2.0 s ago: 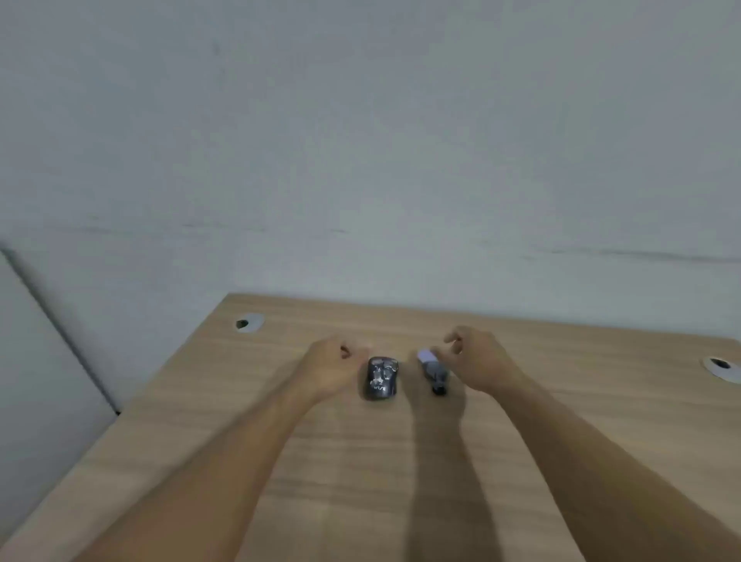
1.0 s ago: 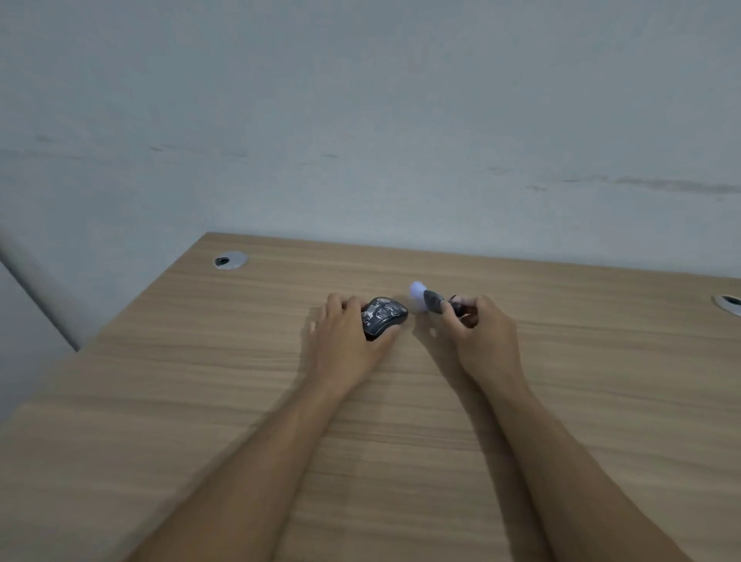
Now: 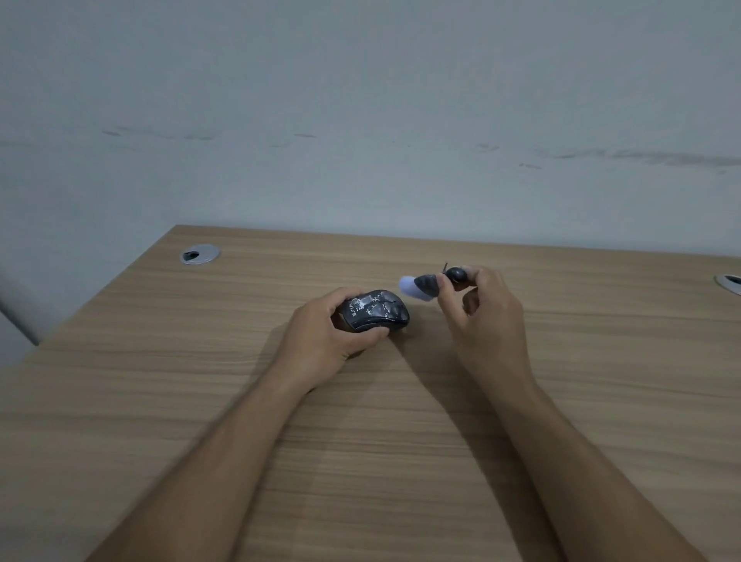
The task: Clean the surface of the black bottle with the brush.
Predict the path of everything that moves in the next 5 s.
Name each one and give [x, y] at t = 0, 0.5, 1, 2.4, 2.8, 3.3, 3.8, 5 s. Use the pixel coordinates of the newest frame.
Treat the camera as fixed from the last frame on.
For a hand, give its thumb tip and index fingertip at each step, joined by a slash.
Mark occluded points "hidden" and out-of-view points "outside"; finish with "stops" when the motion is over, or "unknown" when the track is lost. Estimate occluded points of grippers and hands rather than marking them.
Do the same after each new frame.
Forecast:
black computer mouse: [372, 312] [368, 303] [370, 301] [369, 297] [366, 296] [373, 302] [378, 303] [365, 301]
black-handled brush with lavender bristles: [432, 284] [422, 294] [427, 283] [419, 289] [412, 288] [411, 287] [419, 283] [385, 291]
left hand: [386, 332]/[377, 299] [384, 320]/[374, 291] [383, 315]/[373, 290] [385, 316]/[372, 287] [383, 313]/[369, 286] [387, 321]/[374, 287] [390, 322]/[379, 288] [380, 314]/[365, 285]
right hand: [442, 282]/[448, 278] [436, 287]/[440, 289] [444, 280]/[446, 282] [439, 279]/[444, 283] [432, 281]/[433, 284] [427, 281]/[430, 280] [434, 277]/[436, 275] [403, 286]/[410, 281]

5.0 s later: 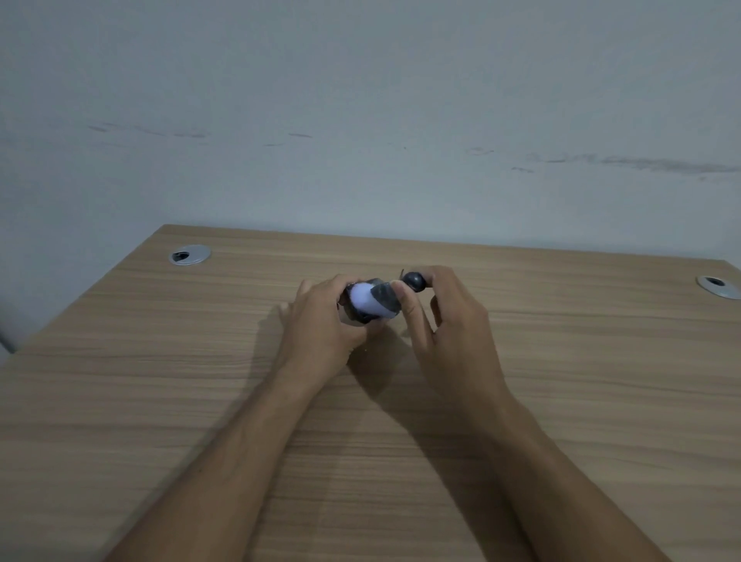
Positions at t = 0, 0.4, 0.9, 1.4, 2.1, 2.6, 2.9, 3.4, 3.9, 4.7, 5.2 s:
black computer mouse: [364, 304] [369, 304] [384, 305] [387, 307] [385, 301] [366, 294] [366, 294] [361, 293] [355, 293] [363, 292] [379, 303]
black-handled brush with lavender bristles: [387, 293] [398, 287] [404, 281] [426, 278] [442, 277] [417, 284] [426, 279] [382, 295] [406, 280] [383, 296] [428, 277]
left hand: [380, 317]/[364, 287] [375, 323]/[367, 287] [379, 326]/[375, 286] [386, 325]/[390, 281] [392, 319]/[391, 276] [380, 317]/[370, 269] [381, 315]/[368, 276] [383, 316]/[360, 287] [376, 309]/[350, 286] [379, 319]/[366, 279] [379, 328]/[384, 279]
right hand: [405, 288]/[411, 283] [415, 280]/[420, 278] [429, 278]/[433, 277] [443, 270]/[446, 271] [460, 271]/[460, 276] [441, 278]/[442, 286] [449, 272]/[448, 282] [406, 288]/[408, 286] [422, 280]/[425, 276] [406, 286]/[414, 286] [446, 268]/[449, 279]

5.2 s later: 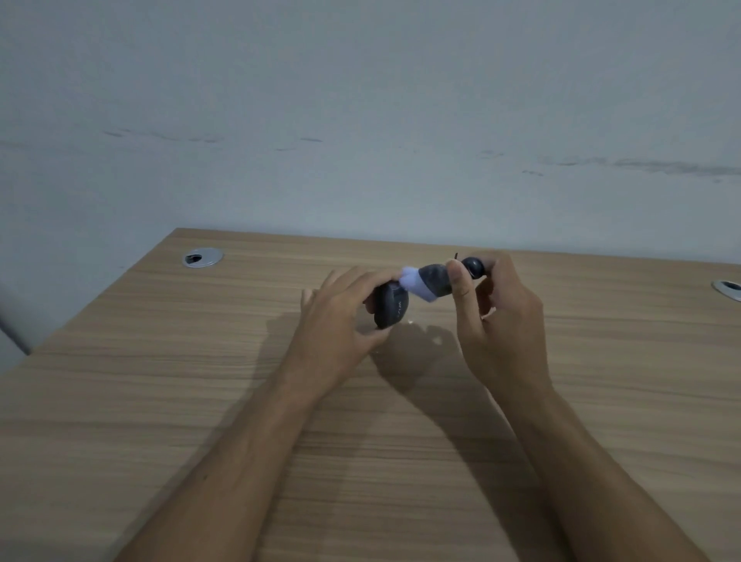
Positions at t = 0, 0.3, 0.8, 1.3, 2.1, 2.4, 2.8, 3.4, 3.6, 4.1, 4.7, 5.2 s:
black computer mouse: [390, 304] [395, 306] [398, 310] [400, 299] [404, 298] [399, 293] [394, 291] [388, 302] [379, 289] [377, 287] [375, 298] [388, 304]
black-handled brush with lavender bristles: [440, 277] [442, 277] [419, 287] [461, 277] [470, 273] [468, 278] [457, 282] [402, 280] [398, 304] [429, 289] [427, 290] [440, 280]
left hand: [391, 328]/[396, 279] [399, 330]/[400, 275] [388, 333]/[390, 294] [395, 322]/[407, 272] [391, 322]/[409, 271] [394, 325]/[400, 267] [402, 312]/[389, 278] [393, 331]/[391, 294] [393, 323]/[376, 280] [389, 299]/[376, 283] [394, 320]/[370, 287] [401, 327]/[385, 288]
right hand: [458, 268]/[462, 279] [458, 269]/[462, 276] [441, 274]/[446, 282] [478, 262]/[476, 275] [494, 258]/[492, 278] [486, 261]/[487, 279] [476, 265]/[477, 286] [422, 278]/[428, 274] [412, 296]/[421, 289] [444, 279]/[448, 285] [446, 276]/[454, 291] [455, 269]/[462, 279]

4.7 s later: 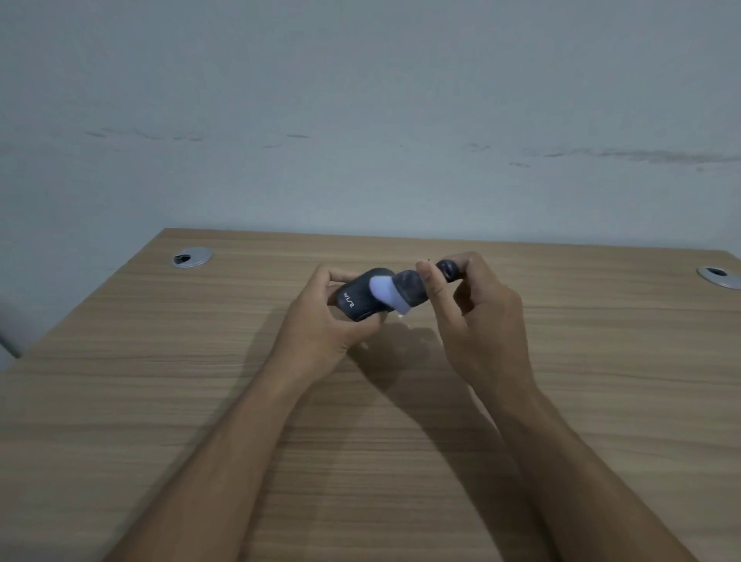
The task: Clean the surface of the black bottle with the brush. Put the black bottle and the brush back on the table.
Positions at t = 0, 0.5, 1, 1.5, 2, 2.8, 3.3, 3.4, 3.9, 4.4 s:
black computer mouse: [364, 294] [376, 300] [372, 306] [391, 305] [394, 299] [367, 276] [364, 289] [359, 299] [365, 306] [368, 310]
black-handled brush with lavender bristles: [413, 285] [427, 274] [394, 294] [423, 278] [440, 271] [433, 271] [434, 287] [426, 290] [418, 305] [418, 305]
left hand: [382, 316]/[358, 283] [389, 322]/[372, 284] [390, 327]/[377, 288] [384, 329]/[386, 265] [391, 324]/[394, 268] [386, 284]/[370, 280] [387, 310]/[348, 293] [384, 318]/[343, 301] [395, 314]/[341, 312] [328, 313]/[322, 289]
right hand: [431, 270]/[440, 285] [440, 263]/[448, 273] [413, 275]/[422, 281] [439, 261]/[445, 276] [455, 254]/[459, 269] [450, 257]/[451, 270] [440, 281]/[446, 284] [429, 290]/[435, 282] [413, 313]/[426, 312] [457, 304]/[460, 312]

